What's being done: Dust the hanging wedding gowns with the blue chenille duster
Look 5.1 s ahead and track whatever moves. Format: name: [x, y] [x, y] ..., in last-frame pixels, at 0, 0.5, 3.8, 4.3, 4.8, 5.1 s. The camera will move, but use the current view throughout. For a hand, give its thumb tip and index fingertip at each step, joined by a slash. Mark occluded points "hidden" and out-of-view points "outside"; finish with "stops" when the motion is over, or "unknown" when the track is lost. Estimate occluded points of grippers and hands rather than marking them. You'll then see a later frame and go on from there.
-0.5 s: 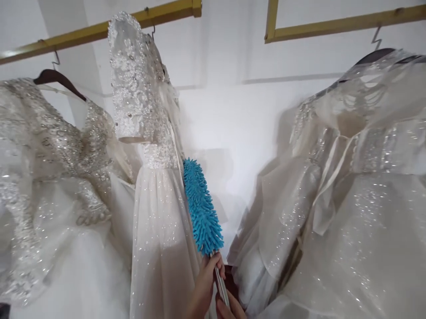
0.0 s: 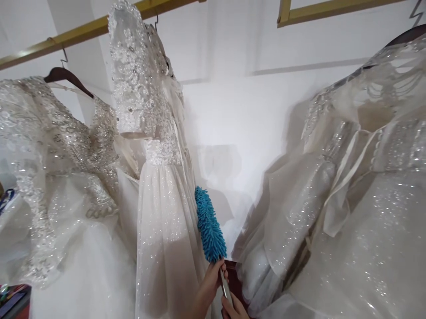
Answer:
blue chenille duster: [213, 241] [221, 216] [343, 212] [323, 221] [314, 219] [338, 203]
left hand: [225, 259]/[224, 267] [233, 235]/[231, 242] [376, 233]/[366, 238] [344, 237]/[342, 246] [335, 235]/[332, 244] [361, 221]/[357, 229]

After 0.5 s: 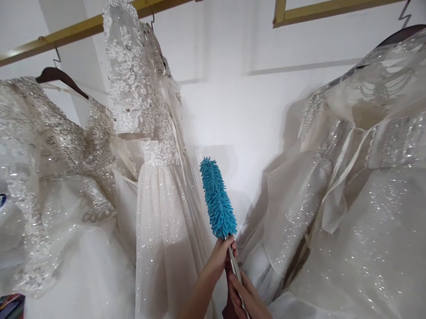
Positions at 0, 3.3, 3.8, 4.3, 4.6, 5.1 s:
blue chenille duster: [222, 217] [342, 209] [323, 219] [314, 217] [337, 201] [310, 232]
left hand: [235, 236]/[232, 242] [375, 229]/[365, 235] [344, 235]/[342, 244] [335, 233]/[332, 241] [360, 218]/[356, 226] [332, 248]/[328, 257]
right hand: [230, 274]/[228, 282] [386, 266]/[370, 268] [354, 264]/[352, 275] [350, 262]/[342, 270] [363, 248]/[352, 252] [340, 276]/[337, 287]

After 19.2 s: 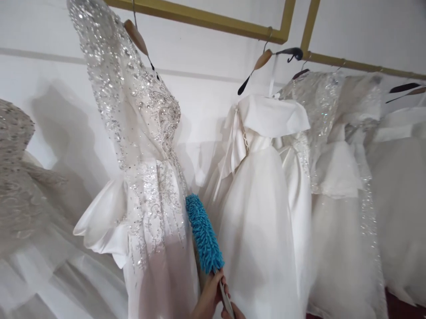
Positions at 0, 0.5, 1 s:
blue chenille duster: [208, 250] [220, 229] [235, 219]
left hand: [224, 270]/[224, 280] [236, 246]/[235, 254] [249, 232]/[249, 241]

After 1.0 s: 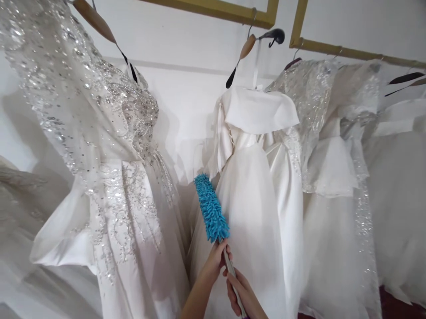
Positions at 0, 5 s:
blue chenille duster: [215, 223] [297, 193]
left hand: [228, 238]/[228, 247] [326, 211]/[319, 216]
right hand: [228, 270]/[224, 273] [329, 239]/[311, 239]

